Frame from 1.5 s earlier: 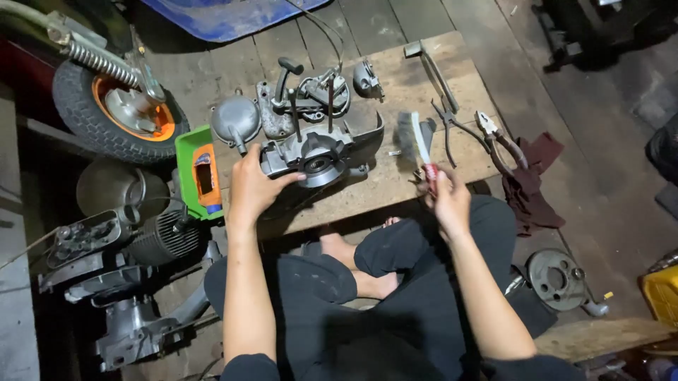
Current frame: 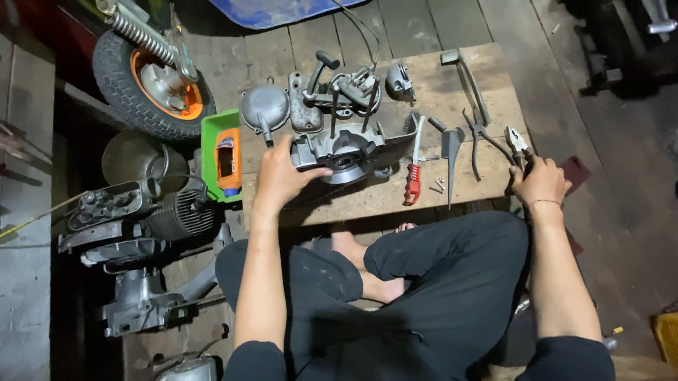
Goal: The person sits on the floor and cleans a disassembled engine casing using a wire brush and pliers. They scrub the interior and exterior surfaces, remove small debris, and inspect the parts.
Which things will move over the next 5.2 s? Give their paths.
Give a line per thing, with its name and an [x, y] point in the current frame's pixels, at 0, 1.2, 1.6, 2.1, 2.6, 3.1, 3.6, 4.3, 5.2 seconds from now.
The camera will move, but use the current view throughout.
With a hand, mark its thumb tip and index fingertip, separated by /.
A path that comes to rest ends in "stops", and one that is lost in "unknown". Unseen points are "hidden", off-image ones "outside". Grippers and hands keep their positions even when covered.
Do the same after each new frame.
combination pliers with dark red handles: [522, 155] [458, 155] [397, 140] [390, 138] [397, 136] [395, 135] [395, 134] [393, 136] [391, 141]
right hand: [513, 167]/[531, 163] [452, 164]/[452, 165] [409, 163]/[420, 150] [407, 157]/[419, 149] [422, 160]/[425, 125] [421, 159]/[424, 127] [417, 159]/[423, 126] [419, 160]/[424, 136] [416, 166]/[426, 143]

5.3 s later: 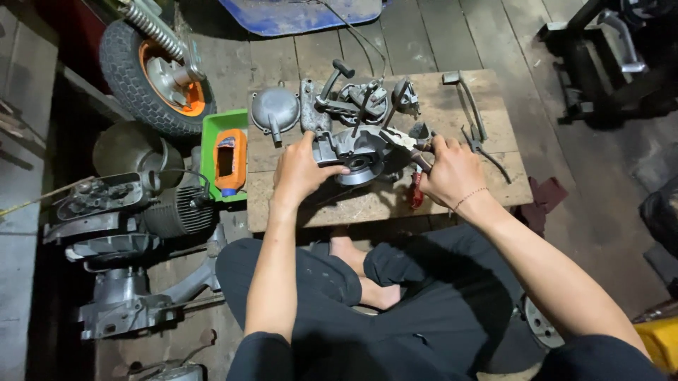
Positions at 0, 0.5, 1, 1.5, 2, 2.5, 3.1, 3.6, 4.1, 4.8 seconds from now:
combination pliers with dark red handles: [413, 147] [409, 155] [404, 159] [414, 156] [420, 149] [421, 138] [411, 147] [405, 150] [411, 165] [391, 144]
right hand: [426, 176]/[438, 153] [415, 185]/[431, 166] [406, 190]/[422, 176] [421, 189]/[437, 166] [434, 178]/[443, 152] [438, 166]/[445, 140] [419, 183]/[435, 160] [413, 180]/[423, 170] [416, 197]/[431, 177] [401, 179]/[414, 149]

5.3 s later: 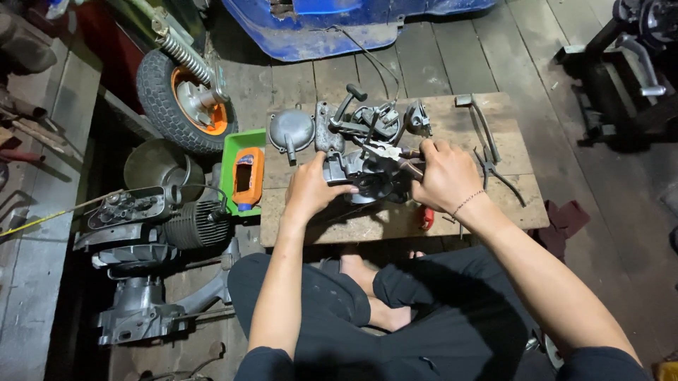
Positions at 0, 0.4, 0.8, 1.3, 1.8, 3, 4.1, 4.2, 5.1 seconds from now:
combination pliers with dark red handles: [400, 157] [398, 158] [398, 161] [394, 167] [401, 173] [502, 192] [504, 200] stops
right hand: [418, 182]/[426, 154] [415, 186]/[425, 160] [410, 192]/[423, 169] [397, 202]/[418, 182] [407, 208]/[426, 181] [492, 204]/[521, 202] [402, 142]/[409, 141] [379, 154]/[383, 154] [400, 211]/[402, 209]

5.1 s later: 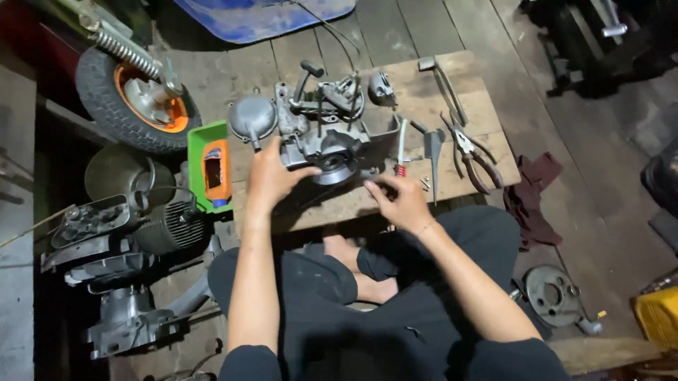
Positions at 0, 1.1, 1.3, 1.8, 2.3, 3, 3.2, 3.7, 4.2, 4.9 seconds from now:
grey metal engine casing with studs: [331, 157] [333, 158] [334, 159] [337, 157] [331, 159] [333, 160] [335, 158] [330, 156] [328, 160] [303, 152]
left hand: [317, 175]/[283, 145] [317, 179]/[276, 141] [319, 181]/[277, 143] [324, 178]/[284, 151] [315, 174]/[275, 130] [322, 175]/[287, 132] [321, 176]/[287, 131] [313, 182]/[287, 151] [313, 187]/[295, 160] [315, 177]/[286, 160]
right hand: [366, 184]/[368, 182] [439, 186]/[443, 176] [429, 189]/[434, 178] [439, 199]/[445, 188] [462, 213]/[464, 205] [472, 173]/[466, 155] [447, 149]/[447, 133] [358, 170]/[350, 120] [362, 173]/[349, 140] [338, 135]/[311, 110]

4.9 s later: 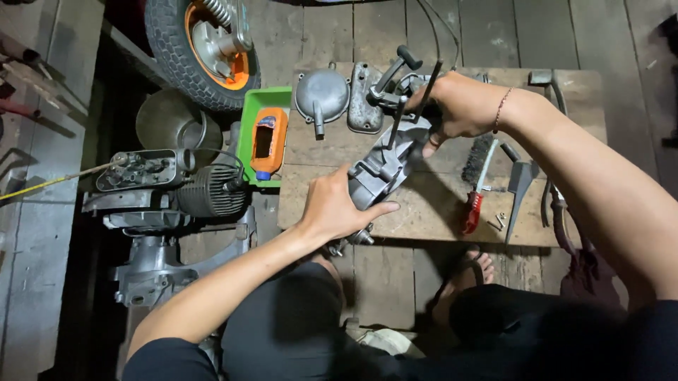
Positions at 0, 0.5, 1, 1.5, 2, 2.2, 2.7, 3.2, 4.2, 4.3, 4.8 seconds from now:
grey metal engine casing with studs: [383, 167] [392, 164] [396, 167] [396, 169] [405, 168] [407, 169] [402, 168] [401, 164] stops
left hand: [395, 206]/[361, 171] [408, 207]/[365, 164] [420, 212]/[388, 185] [409, 213]/[382, 181] [426, 222]/[391, 188] [426, 231]/[384, 194] [424, 226]/[384, 190] [421, 227]/[382, 189] [424, 222]/[388, 188] [423, 222]/[389, 188] [417, 225]/[386, 190]
right hand: [430, 157]/[403, 117] [424, 158]/[399, 118] [426, 129]/[394, 106] [529, 174]/[520, 167] [490, 203]/[488, 179] [502, 212]/[505, 172] [427, 191]/[425, 187] [409, 213]/[418, 192] [436, 160]/[435, 166] [431, 173]/[432, 182] [406, 172]/[406, 173]

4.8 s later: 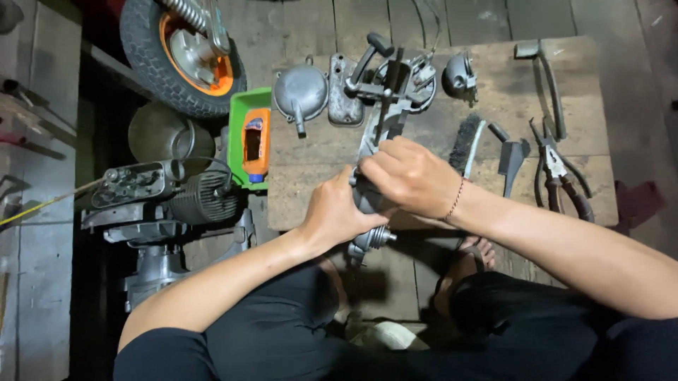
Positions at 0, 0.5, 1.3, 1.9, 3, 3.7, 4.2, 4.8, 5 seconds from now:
right hand: [368, 168]/[370, 168] [383, 179]/[389, 181] [368, 180]/[378, 185] [353, 191]/[346, 186] [382, 181]/[384, 175] [363, 182]/[371, 174] [372, 174]/[382, 173] [393, 177]/[390, 175] [388, 185]/[392, 185]

